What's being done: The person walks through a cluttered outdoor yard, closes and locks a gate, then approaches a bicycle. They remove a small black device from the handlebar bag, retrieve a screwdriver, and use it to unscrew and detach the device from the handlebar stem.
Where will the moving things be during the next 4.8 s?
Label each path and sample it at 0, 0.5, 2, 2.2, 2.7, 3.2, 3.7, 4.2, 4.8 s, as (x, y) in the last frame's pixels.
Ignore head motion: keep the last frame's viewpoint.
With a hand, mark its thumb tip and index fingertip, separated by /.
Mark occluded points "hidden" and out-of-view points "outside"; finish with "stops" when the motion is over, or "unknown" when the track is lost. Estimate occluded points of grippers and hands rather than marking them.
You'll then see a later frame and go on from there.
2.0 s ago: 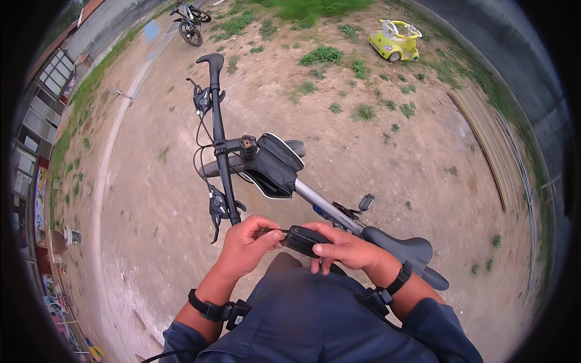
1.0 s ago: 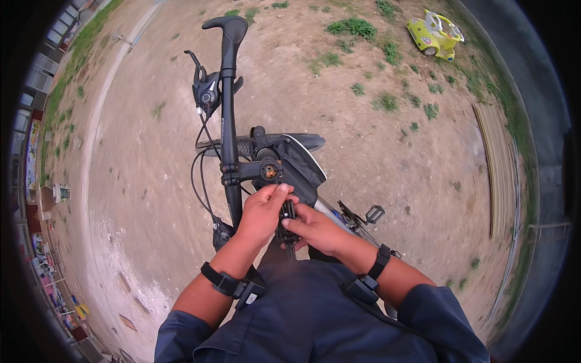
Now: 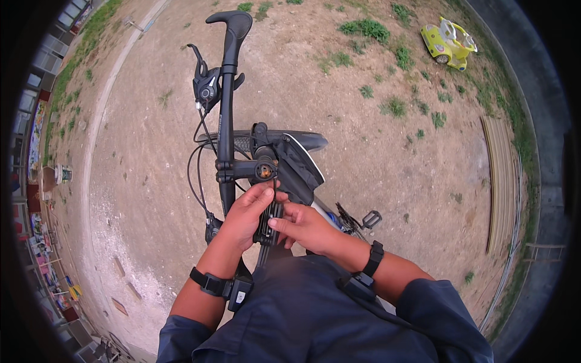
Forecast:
black folding multi-tool: (270, 224) (266, 225) (268, 219) (268, 218) (270, 223) (280, 204) (278, 215) (288, 211) (262, 213)
left hand: (268, 191)/(279, 190) (272, 228)/(278, 222) (280, 235)/(276, 207) (279, 238)/(273, 210) (206, 272)/(208, 268) (205, 266)/(204, 262) (225, 264)/(224, 255) (239, 282)/(239, 271) (180, 241)/(178, 234)
right hand: (269, 221)/(268, 222) (267, 215)/(269, 219) (259, 221)/(250, 209) (261, 220)/(254, 210) (264, 213)/(260, 207) (263, 197)/(277, 196) (273, 210)/(274, 196) (269, 213)/(293, 198) (248, 206)/(263, 199)

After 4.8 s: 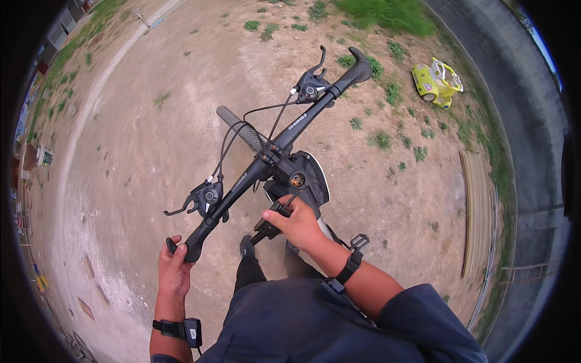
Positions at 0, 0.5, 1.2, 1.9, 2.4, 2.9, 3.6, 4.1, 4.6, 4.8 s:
black folding multi-tool: (273, 221) (251, 196) (251, 204) (268, 202) (263, 206) (268, 207) (257, 199) (263, 199) (268, 198) (273, 195)
left hand: (181, 245)/(178, 238) (160, 144)/(163, 151) (155, 168)/(153, 164) (263, 214)/(260, 187) (266, 220)/(261, 198) (269, 219)/(263, 193) (264, 191)/(260, 185) (273, 211)/(265, 194) (273, 206)/(268, 191) (275, 203)/(270, 192)
right hand: (261, 213)/(273, 209) (257, 179)/(254, 184) (254, 188)/(253, 191) (272, 206)/(273, 205) (287, 159)/(292, 133) stops

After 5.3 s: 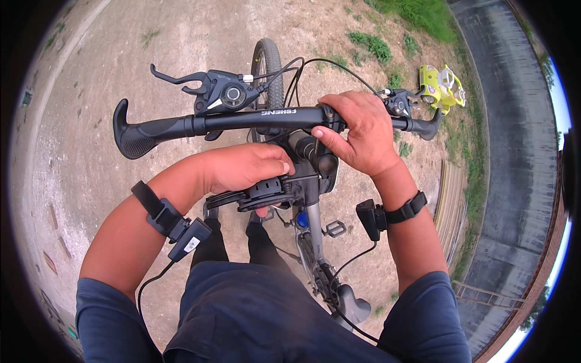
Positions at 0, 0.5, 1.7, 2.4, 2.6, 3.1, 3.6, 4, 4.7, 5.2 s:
black folding multi-tool: (261, 193) (277, 187) (263, 176) (259, 180) (260, 185) (260, 186) (274, 181) (270, 198) (335, 240) (354, 198)
black and silver bicycle: (320, 171) (321, 170) (317, 173) (315, 174) (315, 174) (319, 170) (319, 172) (323, 171) (335, 171) (334, 168)
left hand: (293, 170)/(287, 181) (281, 207)/(274, 173) (268, 201)/(260, 162) (269, 190)/(260, 177) (272, 182)/(260, 187) (269, 196)/(267, 178) (269, 200)/(271, 161) (278, 219)/(268, 184) (340, 268)/(343, 219) (328, 140)/(330, 113)
right hand: (315, 131)/(326, 103) (312, 132)/(326, 105) (308, 130)/(328, 114) (307, 130)/(326, 112) (307, 130)/(322, 109) (312, 130)/(327, 107) (318, 129)/(329, 104) (318, 132)/(330, 101) (356, 242)/(316, 215) (356, 212)/(359, 195)

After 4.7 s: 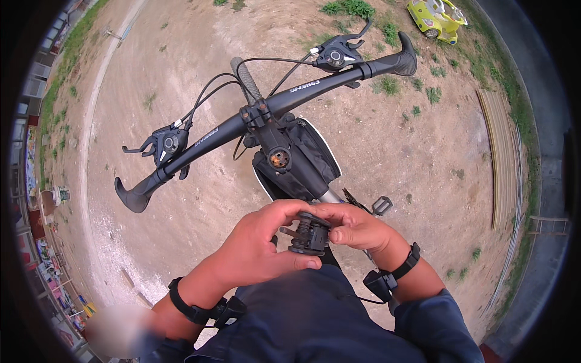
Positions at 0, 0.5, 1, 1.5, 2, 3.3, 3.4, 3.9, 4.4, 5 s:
black folding multi-tool: (310, 235) (343, 178) (338, 153) (335, 143) (327, 133) (319, 150) (320, 151) stops
left hand: (318, 264)/(311, 211) (230, 149)/(224, 124) (233, 141)/(219, 107) (248, 147)/(227, 109) (252, 150)/(230, 109) (257, 151)/(238, 107) (253, 152)/(236, 107) stops
right hand: (330, 232)/(295, 212) (351, 193)/(349, 173) (353, 164)/(347, 142) (350, 155)/(343, 138) (347, 127)/(338, 114) (333, 159)/(329, 150) (333, 160)/(329, 149) (333, 156)/(328, 144) (326, 175)/(330, 159) (329, 173)/(319, 147)

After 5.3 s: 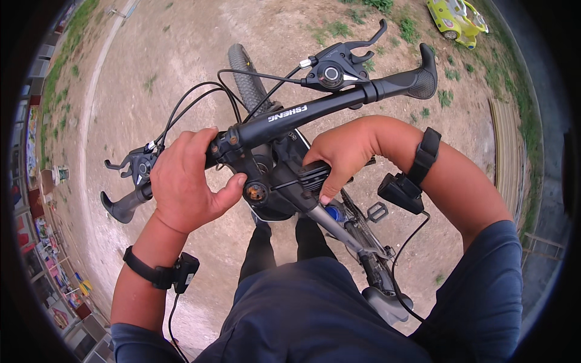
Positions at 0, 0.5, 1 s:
black folding multi-tool: (314, 176) (318, 176) (330, 176)
left hand: (232, 174)/(214, 127) (241, 171)/(220, 126) (245, 170)/(223, 127)
right hand: (324, 203)/(320, 187) (327, 191)/(313, 175) (319, 196)/(312, 186)

